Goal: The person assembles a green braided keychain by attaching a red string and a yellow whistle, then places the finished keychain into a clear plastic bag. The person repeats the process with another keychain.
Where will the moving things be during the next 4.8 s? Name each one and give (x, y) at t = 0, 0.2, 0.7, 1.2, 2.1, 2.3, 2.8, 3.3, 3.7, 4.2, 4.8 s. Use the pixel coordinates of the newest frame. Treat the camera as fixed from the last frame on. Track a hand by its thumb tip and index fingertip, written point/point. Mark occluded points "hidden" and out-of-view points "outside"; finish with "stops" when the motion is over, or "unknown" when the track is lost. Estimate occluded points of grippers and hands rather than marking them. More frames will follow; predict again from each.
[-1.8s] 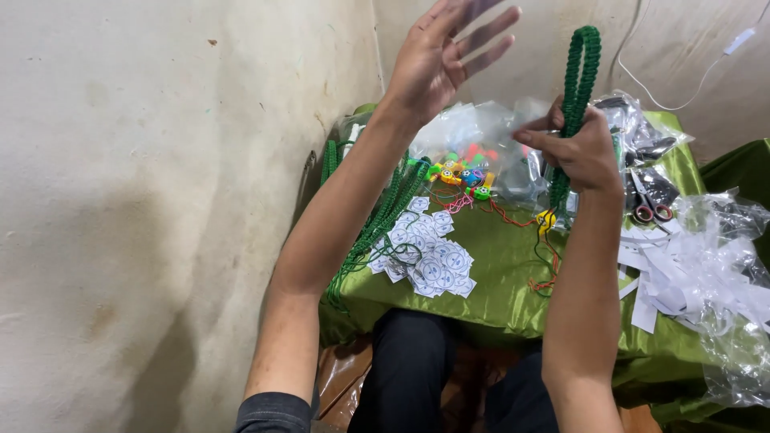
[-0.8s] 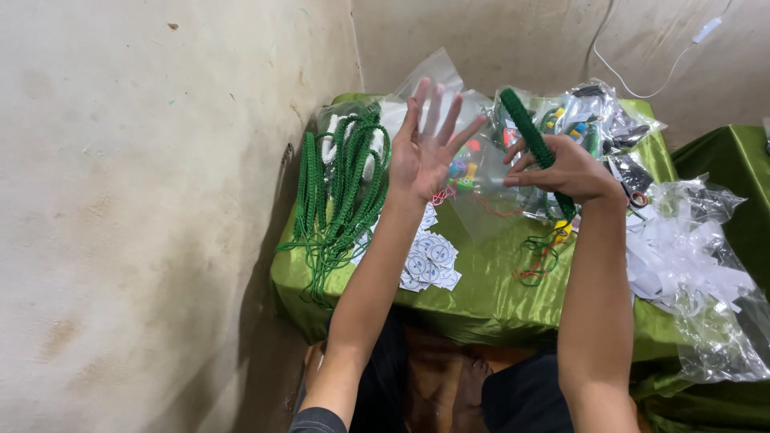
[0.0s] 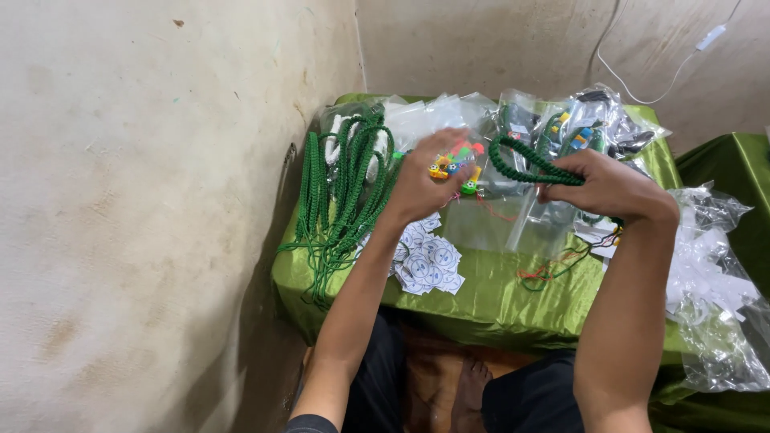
green braided keychain with yellow whistle: (559, 177) (557, 187) (596, 157) (576, 165) (583, 174) (586, 179) (586, 178) (589, 177) (586, 178) (584, 179) (580, 187)
clear plastic bag: (496, 220) (522, 235) (520, 209) (500, 228) (474, 232) (475, 233) (476, 230) (479, 230) (477, 230) stops
left hand: (467, 167)/(463, 131) (529, 231)/(539, 202) (521, 198)/(521, 201) (517, 206)/(517, 201) (502, 203)/(502, 192) (502, 207)/(501, 192) (502, 207)/(500, 191) (503, 207)/(503, 190) (503, 206)/(500, 190) stops
right hand: (538, 194)/(543, 205) (534, 207)/(544, 212) (555, 183)/(552, 177) (543, 197)/(537, 187) (571, 177)/(556, 161) (576, 183)/(559, 167) (578, 185)/(563, 170) (578, 183)/(562, 169) (581, 183)/(564, 168) (575, 185)/(560, 171) (569, 194)/(551, 183)

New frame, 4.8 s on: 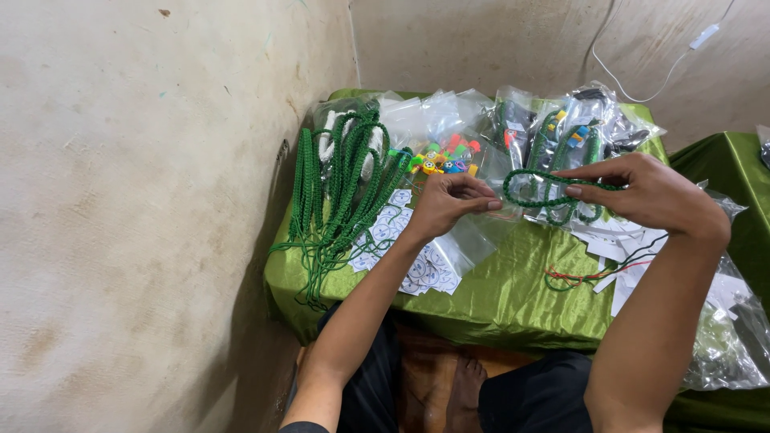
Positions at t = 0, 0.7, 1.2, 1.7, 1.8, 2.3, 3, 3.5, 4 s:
green braided keychain with yellow whistle: (577, 189) (545, 215) (521, 219) (502, 226) (498, 228) (491, 230) (496, 225) (494, 228) (501, 222)
clear plastic bag: (469, 232) (480, 240) (474, 242) (481, 245) (483, 247) (484, 243) (488, 237) (492, 232) (497, 223)
left hand: (497, 206)/(492, 196) (508, 224)/(509, 214) (503, 235)/(502, 238) (515, 222)/(521, 220) (515, 215)/(523, 204) (508, 202)/(518, 192) (497, 182)/(516, 175) (498, 179)/(511, 163) (508, 165)/(523, 149)
right hand: (567, 196)/(549, 184) (543, 218)/(530, 213) (535, 232)/(521, 199) (542, 212)/(533, 197) (535, 212)/(521, 194) (529, 190)/(529, 168) (527, 164)/(545, 135) (525, 180)/(526, 153) (532, 169)/(537, 143)

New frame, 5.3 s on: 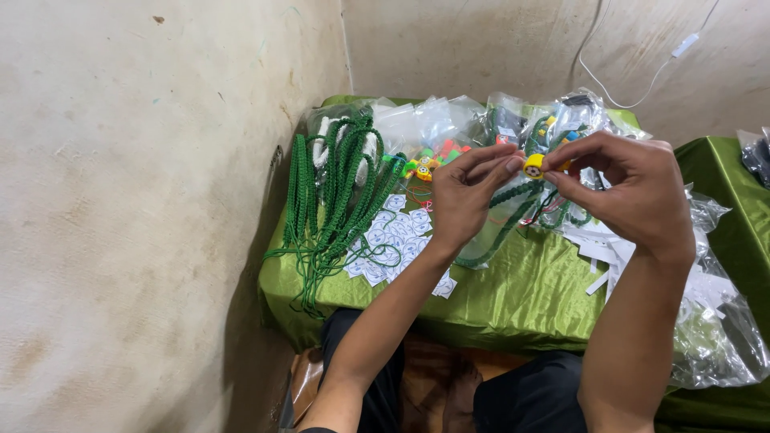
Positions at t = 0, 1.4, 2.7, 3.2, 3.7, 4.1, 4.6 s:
green braided keychain with yellow whistle: (503, 214) (515, 228) (474, 201) (475, 227) (471, 238) (467, 234) (473, 224)
clear plastic bag: (496, 214) (509, 215) (474, 198) (475, 223) (478, 229) (471, 226) (479, 215)
left hand: (518, 164)/(514, 147) (524, 233)/(529, 173) (498, 207)/(497, 169) (495, 246)/(509, 182) (497, 256)/(514, 195) (502, 241)/(503, 181) (502, 234)/(500, 173)
right hand: (544, 180)/(550, 164) (531, 171)/(520, 171) (597, 204)/(584, 184) (690, 140)/(690, 130) (550, 191)/(523, 185) (517, 178)/(490, 195) (571, 132)/(526, 143)

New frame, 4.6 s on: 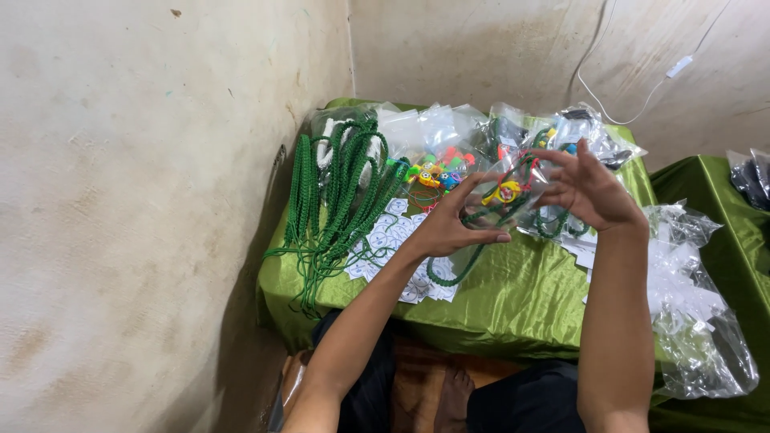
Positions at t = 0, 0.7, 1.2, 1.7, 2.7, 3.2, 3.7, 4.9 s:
green braided keychain with yellow whistle: (479, 229) (482, 233) (487, 226) (484, 230) (491, 228) (520, 226) (521, 237) (435, 196)
clear plastic bag: (485, 220) (494, 221) (499, 213) (499, 214) (508, 208) (531, 207) (530, 213) (439, 184)
left hand: (507, 239)/(507, 179) (515, 249)/(516, 188) (513, 244)/(506, 182) (517, 245)/(510, 181) (519, 246)/(515, 183) (518, 259)/(519, 182) (522, 277)/(544, 228) (461, 207)/(453, 153)
right hand: (577, 142)/(531, 151) (559, 160)/(549, 162) (588, 134)/(556, 136) (539, 178)/(538, 165) (529, 174)/(540, 164) (577, 148)/(572, 153) (574, 156)/(563, 160) (442, 239)/(439, 223)

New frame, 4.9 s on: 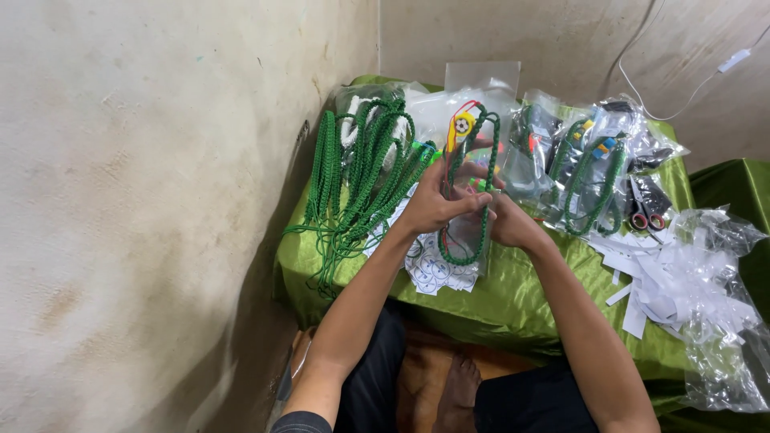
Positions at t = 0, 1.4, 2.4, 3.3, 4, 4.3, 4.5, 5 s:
green braided keychain with yellow whistle: (467, 184) (502, 297) (490, 291) (484, 264) (529, 234) (552, 234) (539, 223) (600, 175)
clear plastic bag: (472, 172) (521, 279) (507, 273) (492, 246) (539, 219) (557, 216) (545, 206) (609, 161)
small white paper label: hidden (595, 223) (526, 266) (492, 247) (510, 266) (519, 285) (514, 269) (529, 239)
left hand: (494, 197)/(490, 140) (508, 315)/(530, 248) (506, 308)/(523, 239) (501, 253)/(507, 244) (515, 294)/(523, 260) (528, 284)/(535, 261) (524, 271)/(526, 250) (510, 259)/(509, 224)
right hand: (467, 229)/(465, 213) (599, 231)/(592, 220) (579, 212)/(567, 235) (525, 205)/(532, 184) (579, 180)/(590, 164) (578, 190)/(565, 141) (536, 224)/(523, 194) (572, 184)/(569, 169)

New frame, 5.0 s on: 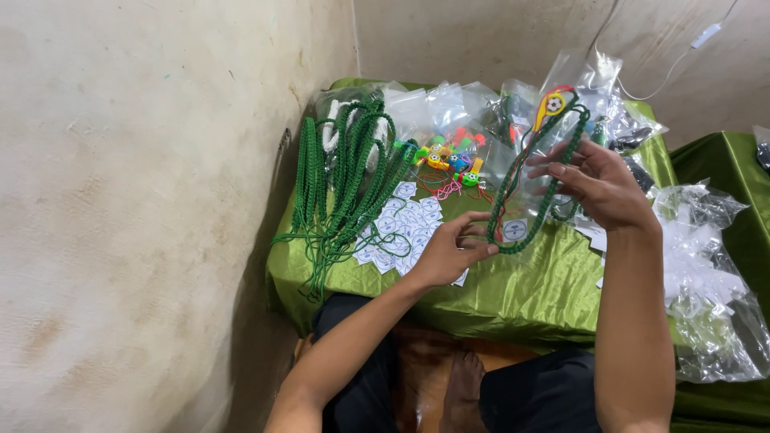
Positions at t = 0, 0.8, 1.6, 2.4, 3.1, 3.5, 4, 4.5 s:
green braided keychain with yellow whistle: (538, 171) (557, 140) (490, 162) stops
clear plastic bag: (545, 156) (559, 133) (489, 158) stops
small white paper label: (514, 230) (575, 182) hidden (531, 213) stops
clear plastic bag: hidden hidden (463, 128) (451, 177) (485, 194) (517, 175) (505, 64) (480, 146)
left hand: (496, 251)/(493, 217) (520, 251)/(520, 233) (498, 242)/(500, 232) (471, 205)/(485, 190) (398, 170)/(409, 151) (489, 221)/(478, 174) (491, 222)/(498, 213) (471, 218)/(476, 211)
right hand: (550, 172)/(546, 157) (594, 128)/(601, 116) (474, 155)/(493, 135) (484, 168)/(473, 162) (530, 208)/(520, 206) (546, 154)/(540, 149) (528, 57)/(529, 15) (507, 145)/(511, 121)

